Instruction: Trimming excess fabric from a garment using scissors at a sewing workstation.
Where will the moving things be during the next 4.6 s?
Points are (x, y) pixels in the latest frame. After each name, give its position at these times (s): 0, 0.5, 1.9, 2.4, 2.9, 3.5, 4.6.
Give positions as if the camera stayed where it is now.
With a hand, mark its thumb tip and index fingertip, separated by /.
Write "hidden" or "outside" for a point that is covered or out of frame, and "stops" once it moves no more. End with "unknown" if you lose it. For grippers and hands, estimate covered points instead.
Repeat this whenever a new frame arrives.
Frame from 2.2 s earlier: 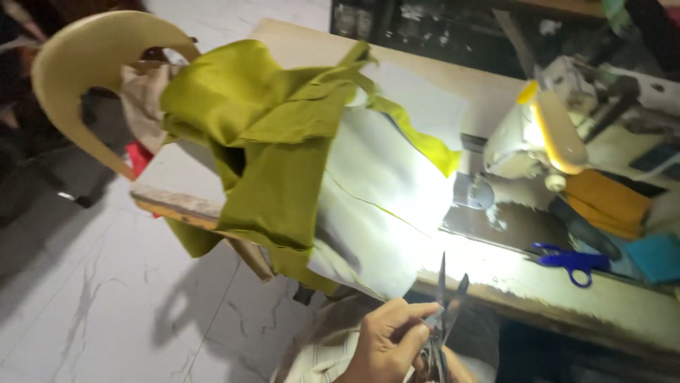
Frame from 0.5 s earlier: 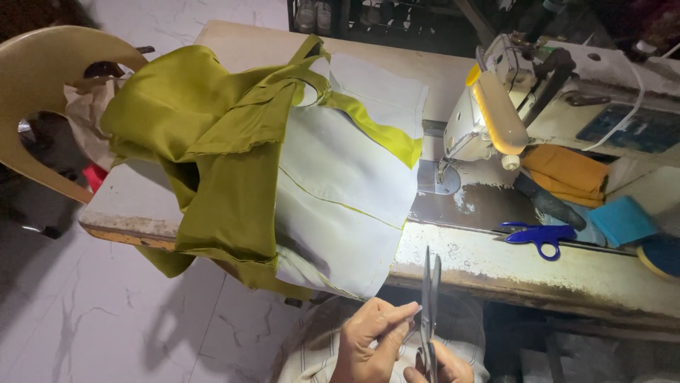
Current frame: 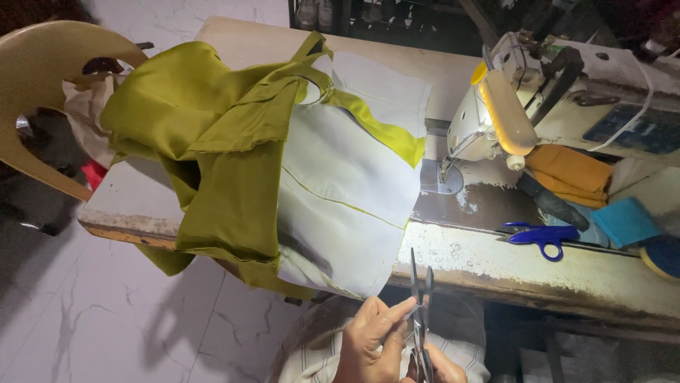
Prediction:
large silver metal scissors: (420, 322) (420, 322) (422, 322) (422, 322) (422, 323) (517, 284) (493, 206)
translucent plastic boning strip: (406, 322) hidden hidden hidden hidden (407, 318) (422, 324)
left hand: (402, 323)/(415, 297) (404, 320)/(416, 301) (402, 323)/(419, 300) (402, 323)/(418, 300) (404, 323)/(420, 299) (403, 321)/(420, 303) (419, 327)/(424, 326)
right hand: (400, 369)/(404, 369) (400, 367)/(410, 371) (399, 368)/(415, 375) (399, 369)/(421, 377) (398, 367)/(420, 378) (491, 308)/(532, 322) (544, 206)/(555, 194)

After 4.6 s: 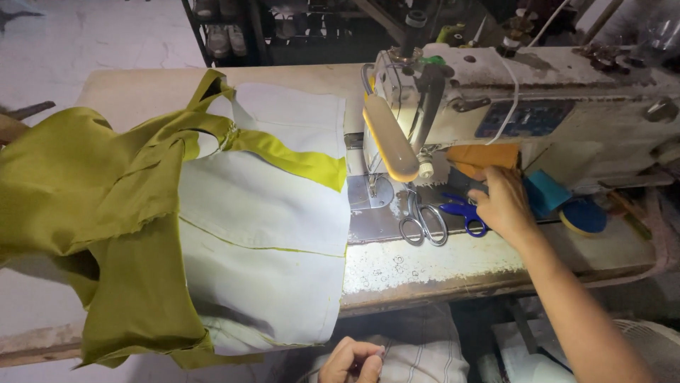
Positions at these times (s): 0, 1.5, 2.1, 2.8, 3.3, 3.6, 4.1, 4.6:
dark gray sandpaper scrap: (475, 188) (412, 265) (426, 271) stops
translucent plastic boning strip: (380, 352) (485, 357) (552, 344) (538, 319) (532, 323) (539, 308) (539, 306) (544, 302)
translucent plastic boning strip: hidden (313, 352) (347, 340) (349, 326) stops
left hand: (377, 356)/(383, 353) (409, 308)/(405, 283) (413, 318)/(432, 284) (413, 313)/(429, 283) (414, 318)/(430, 283) (410, 326)/(429, 284) stops
right hand: (472, 193)/(478, 180) (516, 297)/(510, 298) (473, 287)/(465, 286) (454, 286)/(448, 289) (454, 287)/(447, 292) (474, 294)/(448, 280) (477, 307)/(451, 285) (471, 310)/(449, 284)

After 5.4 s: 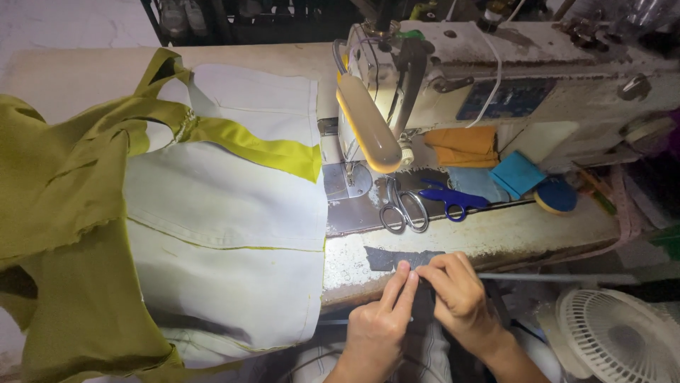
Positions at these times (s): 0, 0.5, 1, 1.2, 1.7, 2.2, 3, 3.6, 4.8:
translucent plastic boning strip: (526, 277) (530, 278) (522, 282) (523, 285) (533, 285) (547, 278) (514, 307) (535, 306) (517, 309)
right hand: (437, 276)/(420, 271) (442, 266)/(426, 268) (442, 286)/(424, 276) (444, 284)/(425, 273) (452, 287)/(431, 276) (455, 262)/(438, 269) (447, 274)/(430, 263) (466, 259)/(452, 253) (442, 272)/(426, 263)

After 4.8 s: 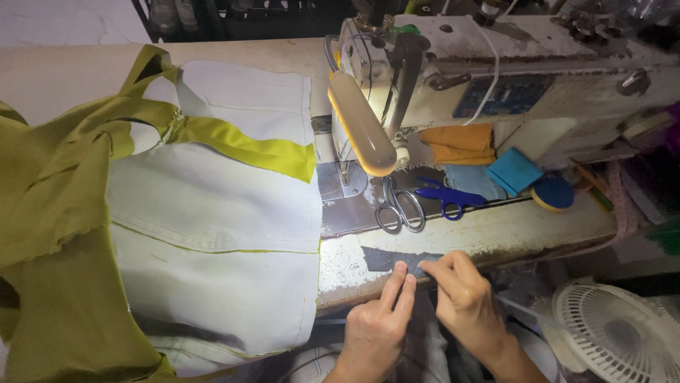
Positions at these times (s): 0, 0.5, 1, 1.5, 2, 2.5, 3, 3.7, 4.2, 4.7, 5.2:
translucent plastic boning strip: (515, 306) (514, 307) (516, 305) (518, 306) (522, 302) (522, 297) (520, 296) (525, 295) (524, 296) (511, 327) (515, 326)
translucent plastic boning strip: (329, 320) (330, 320) (329, 322) (330, 321) (329, 323) (329, 324) (329, 324) (329, 324) (330, 324) (324, 360) (325, 359)
left hand: (392, 314)/(408, 276) (395, 315)/(409, 275) (392, 317)/(409, 277) (392, 315)/(410, 277) (392, 318)/(409, 277) (389, 319)/(409, 279) (393, 317)/(409, 279) (391, 318)/(410, 279) (393, 316)/(412, 278) (416, 299)/(413, 286) (412, 302)/(408, 310)
right hand: (440, 270)/(423, 261) (443, 272)/(424, 264) (450, 273)/(426, 270) (449, 275)/(426, 270) (452, 272)/(430, 264) (447, 273)/(430, 272) (436, 282)/(428, 282) (440, 270)/(425, 264) (442, 273)/(422, 273) (428, 293)/(432, 284) (424, 309)/(418, 310)

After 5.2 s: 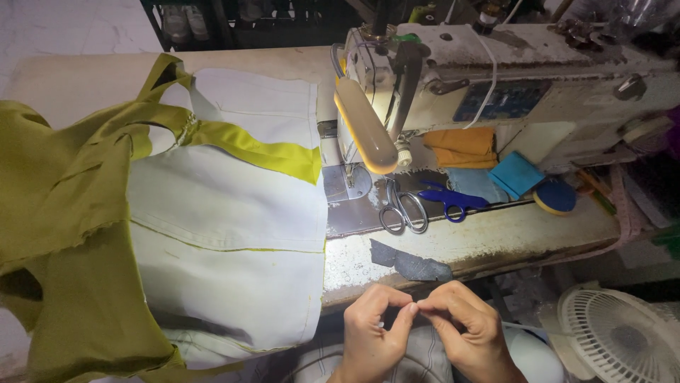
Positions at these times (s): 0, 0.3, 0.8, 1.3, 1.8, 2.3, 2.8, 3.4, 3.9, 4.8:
translucent plastic boning strip: (514, 326) (520, 322) (531, 287) (531, 274) (536, 254) (542, 260) (535, 257) (532, 266) (540, 265) (539, 309)
translucent plastic boning strip: (327, 356) (327, 357) (335, 320) (335, 316) (335, 318) stops
left hand: (413, 302)/(410, 309) (412, 298)/(411, 303) (395, 305)/(408, 269) (395, 308)/(409, 269) (394, 310)/(408, 271) (395, 309)/(410, 273) (396, 314)/(411, 275) (393, 316)/(411, 274) (394, 316)/(411, 275) (387, 317)/(402, 271)
right hand: (425, 309)/(420, 310) (435, 303)/(428, 299) (436, 264)/(429, 268) (437, 259)/(427, 263) (435, 263)/(427, 265) (452, 280)/(440, 272) (426, 271)/(426, 275) (432, 263)/(427, 273) (435, 266)/(428, 265) (445, 279)/(451, 272)

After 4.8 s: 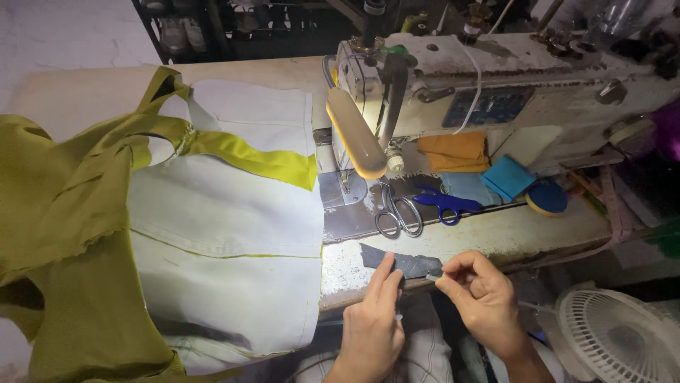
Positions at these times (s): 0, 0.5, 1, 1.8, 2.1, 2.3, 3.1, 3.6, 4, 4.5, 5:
translucent plastic boning strip: (531, 306) (516, 308) (518, 304) (523, 291) (528, 291) (522, 296) (515, 298) (524, 288) (517, 300) (517, 296) (521, 285)
translucent plastic boning strip: (329, 322) (322, 357) (323, 355) (334, 328) stops
left hand: (384, 318)/(398, 272) (410, 305)/(409, 315) (413, 311)/(415, 311) (392, 315)/(407, 273) stops
right hand: (441, 279)/(446, 272) (426, 309)/(424, 310) (427, 314)/(420, 313) (432, 270)/(422, 271) (439, 269)/(427, 269) (435, 271)/(421, 270) (435, 277)/(423, 279) (434, 264)/(426, 264) (431, 267)/(420, 267) (433, 270)/(420, 274) (429, 269)/(425, 276)

